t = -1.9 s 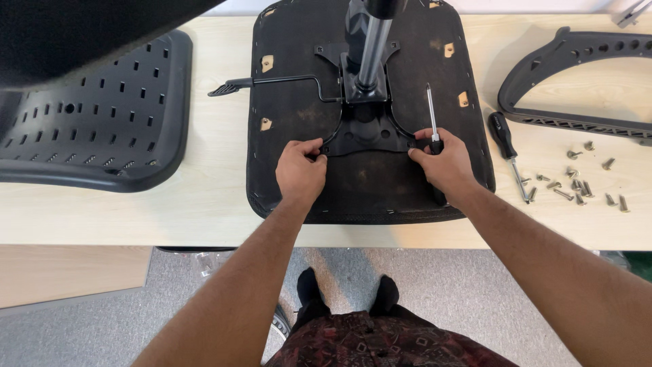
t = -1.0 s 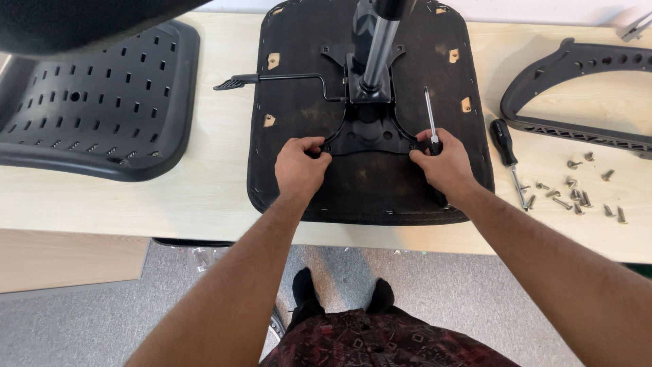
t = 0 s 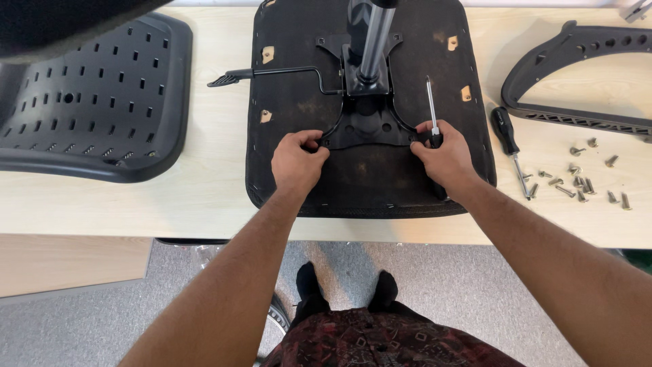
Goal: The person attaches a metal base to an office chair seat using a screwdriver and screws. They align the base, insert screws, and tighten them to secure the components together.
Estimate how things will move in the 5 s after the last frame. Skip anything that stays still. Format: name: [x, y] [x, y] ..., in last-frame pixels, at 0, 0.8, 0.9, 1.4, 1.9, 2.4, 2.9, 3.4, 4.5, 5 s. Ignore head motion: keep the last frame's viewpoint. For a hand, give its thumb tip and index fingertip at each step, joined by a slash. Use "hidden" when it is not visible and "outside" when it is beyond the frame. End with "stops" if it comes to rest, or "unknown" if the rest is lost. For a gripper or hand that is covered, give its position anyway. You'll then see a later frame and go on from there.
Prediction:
black-handled screwdriver: [436, 139] [434, 139] [433, 140] [546, 175] [531, 165] [507, 164] [446, 159] [402, 162] [374, 134] [366, 127]
small metal screw: hidden hidden hidden hidden hidden [478, 152] [413, 158] [319, 137] stops
chair base with black metal mounting plate and column: [367, 83] [365, 82] [367, 81] [352, 76] stops
left hand: [324, 152]/[319, 136] [324, 151]/[318, 135] [328, 151]/[314, 133] [424, 177]/[414, 149] [436, 171]/[422, 150] [478, 157]/[470, 154] [415, 165]/[412, 159] [321, 138]/[319, 134] [324, 141]/[321, 138] [317, 140]/[318, 137]
right hand: [413, 148]/[418, 134] [412, 146]/[416, 133] [411, 148]/[419, 131] [519, 173]/[531, 169] [511, 164]/[513, 162] [483, 154]/[478, 160] [420, 156]/[419, 164] [403, 166]/[390, 154] [381, 144]/[378, 125] [377, 139]/[369, 121]

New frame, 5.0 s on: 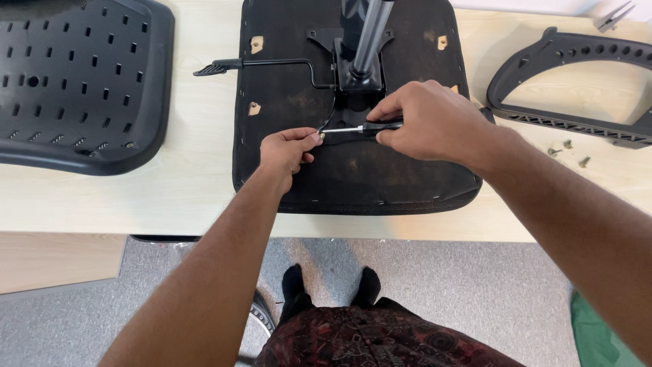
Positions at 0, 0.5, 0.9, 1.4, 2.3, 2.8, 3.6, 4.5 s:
black-handled screwdriver: [373, 127] [345, 114] [332, 103] [332, 98] [324, 97] [332, 94] [328, 88] [331, 89]
right hand: [385, 140]/[375, 121] [363, 109]/[350, 100] [343, 100]/[330, 86] [325, 88]/[334, 51] [315, 82]/[325, 54] [326, 81]/[343, 42] [317, 84]/[330, 34] [333, 87]/[329, 45]

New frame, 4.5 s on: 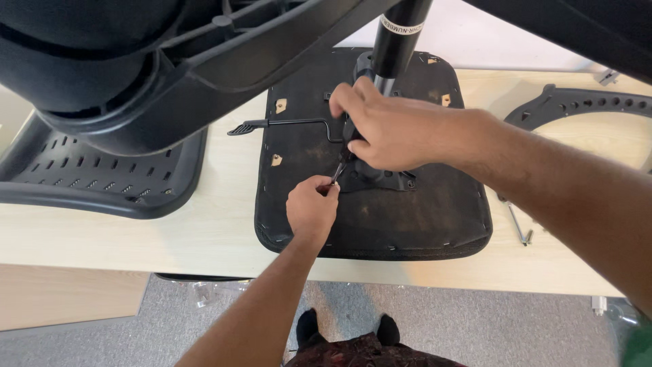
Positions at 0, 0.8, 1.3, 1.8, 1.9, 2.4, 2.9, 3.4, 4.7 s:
black-handled screwdriver: [347, 149] [342, 150] [341, 156] [342, 152] [340, 151] [343, 150] [341, 145] [341, 149] [328, 144]
left hand: [336, 186]/[330, 183] [335, 186]/[327, 181] [334, 187]/[324, 183] [333, 185]/[326, 181] [332, 185]/[327, 180] [333, 190]/[324, 181] [348, 209]/[302, 173] stops
right hand: [350, 148]/[346, 113] [340, 143]/[338, 109] [345, 148]/[342, 113] [339, 139]/[347, 106] [333, 137]/[351, 102] [335, 141]/[348, 102] [345, 139]/[340, 104] [335, 138]/[345, 108] [315, 139]/[313, 102]

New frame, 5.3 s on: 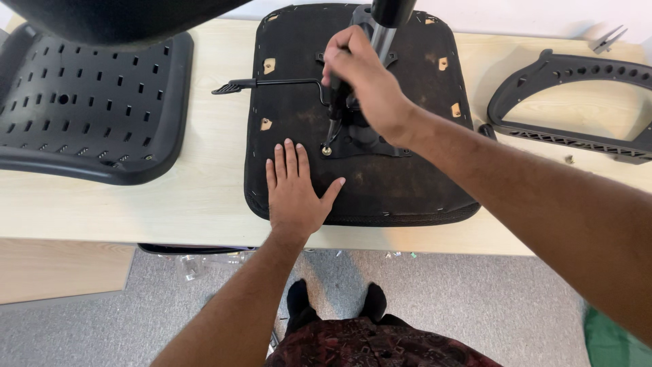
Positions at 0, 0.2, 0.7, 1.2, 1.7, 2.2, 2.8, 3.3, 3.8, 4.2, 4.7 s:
right hand: [326, 60]/[322, 62] [332, 63]/[332, 60] [317, 60]/[321, 56] [309, 63]/[323, 55] [319, 58]/[321, 52] [317, 52]/[314, 57] [315, 69]/[319, 64] [311, 74]/[324, 65] [319, 68]/[331, 67] [310, 73]/[319, 67] [315, 66]/[329, 62]

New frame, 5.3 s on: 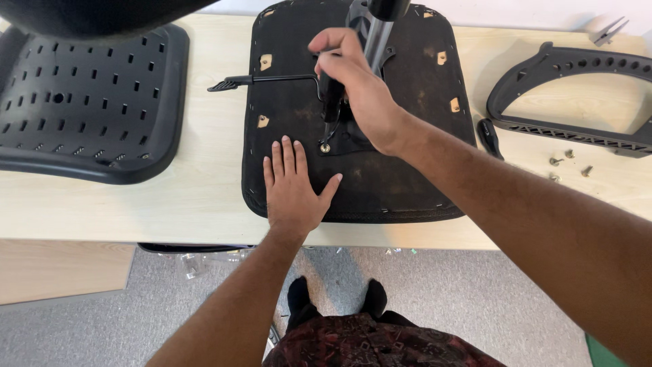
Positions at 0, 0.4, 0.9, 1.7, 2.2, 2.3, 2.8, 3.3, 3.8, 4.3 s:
black-handled screwdriver: [330, 109] [332, 113] [340, 113] [339, 110] [349, 109] [351, 109] [330, 112] [335, 110] [341, 114] [328, 116]
right hand: [323, 62]/[319, 59] [314, 75]/[324, 67] [319, 68]/[338, 62] [336, 70]/[330, 78] [342, 74]/[346, 78] [341, 73]/[344, 77] [317, 80]/[313, 78] [316, 72]/[348, 67] [339, 100]/[356, 77] [320, 97]/[324, 69]

